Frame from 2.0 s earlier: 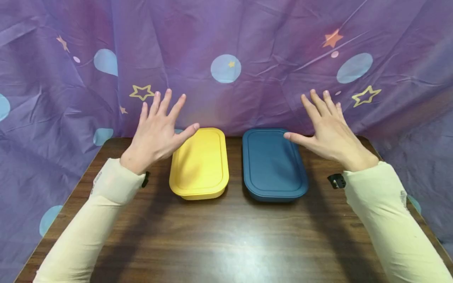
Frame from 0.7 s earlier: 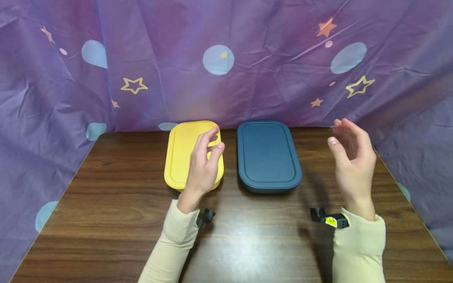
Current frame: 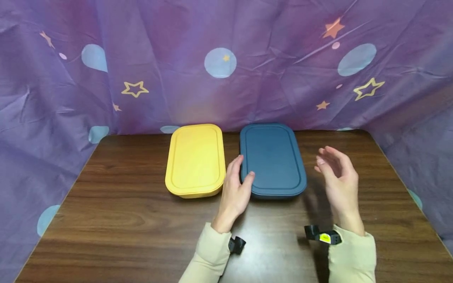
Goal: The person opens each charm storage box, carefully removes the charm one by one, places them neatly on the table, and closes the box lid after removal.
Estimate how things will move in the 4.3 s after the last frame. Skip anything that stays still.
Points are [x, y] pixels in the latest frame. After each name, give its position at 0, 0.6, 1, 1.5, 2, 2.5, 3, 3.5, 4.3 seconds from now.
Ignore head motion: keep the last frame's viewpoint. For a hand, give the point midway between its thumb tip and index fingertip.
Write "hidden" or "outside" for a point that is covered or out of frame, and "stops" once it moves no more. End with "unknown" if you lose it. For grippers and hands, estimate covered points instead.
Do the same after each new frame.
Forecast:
blue plastic lid: [272, 158] [271, 157] [271, 157] [271, 157] [271, 156] [271, 155] [272, 154] [274, 152] [274, 143]
right hand: [326, 153] [306, 166] [304, 170] [303, 170] [304, 170] [304, 169] [305, 168] [307, 165] [308, 160]

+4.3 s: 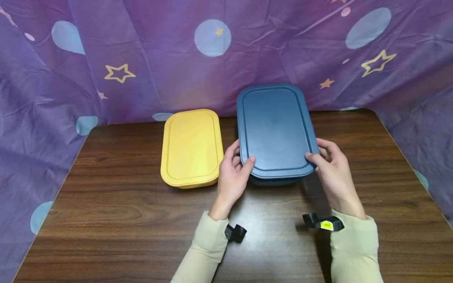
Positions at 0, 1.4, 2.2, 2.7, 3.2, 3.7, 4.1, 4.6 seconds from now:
blue plastic lid: [276, 130] [291, 125] [333, 121] [358, 125] [370, 126] [373, 131] [372, 136] [366, 141]
left hand: [253, 148] [260, 151] [254, 151] [251, 153] [250, 155] stops
right hand: [312, 146] [330, 143] [377, 140] [414, 142] [420, 143] [415, 142] [406, 143] [392, 143]

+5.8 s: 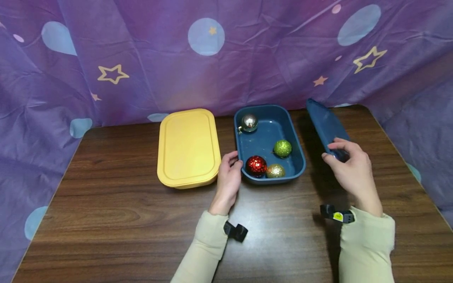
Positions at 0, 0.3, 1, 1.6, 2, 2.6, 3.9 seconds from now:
blue plastic lid: [331, 134] [332, 139] [333, 141] [332, 144] [331, 146] [330, 146] [327, 148]
left hand: [246, 156] [246, 156] [246, 156] [246, 156] [246, 156] [246, 156] [236, 144]
right hand: [331, 149] [324, 156] [321, 162] [315, 168] [312, 170] [311, 170] [325, 142]

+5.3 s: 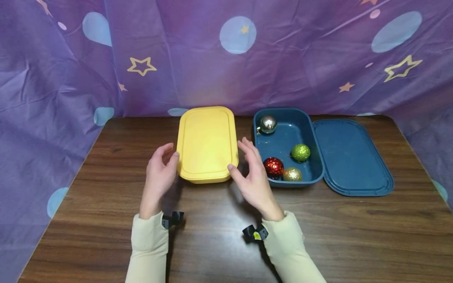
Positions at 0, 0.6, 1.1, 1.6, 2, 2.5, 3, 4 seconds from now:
right hand: [241, 154] [241, 159] [238, 161] stops

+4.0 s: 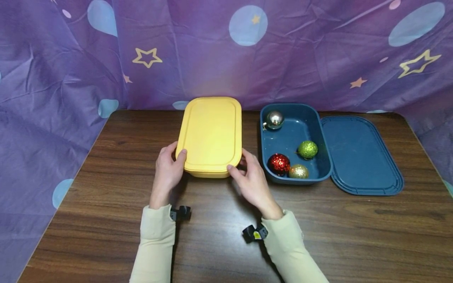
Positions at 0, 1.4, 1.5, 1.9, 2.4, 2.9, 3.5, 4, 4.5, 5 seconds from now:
yellow plastic lid: [210, 134] [208, 126] [208, 125] [206, 124] [201, 123] [181, 117] [148, 115] [128, 119] [125, 131] [136, 128]
left hand: [189, 145] [185, 138] [185, 138] [183, 138] [179, 137] [160, 134] [126, 133] [113, 139] [125, 142] [140, 141]

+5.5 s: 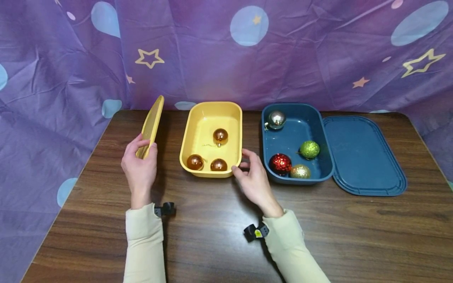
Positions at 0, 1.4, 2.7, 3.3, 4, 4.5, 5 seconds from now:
yellow plastic lid: [151, 130] [155, 140] [155, 146] stops
left hand: [160, 143] [179, 156] [184, 164] [184, 166] [184, 162] [180, 149] [192, 148]

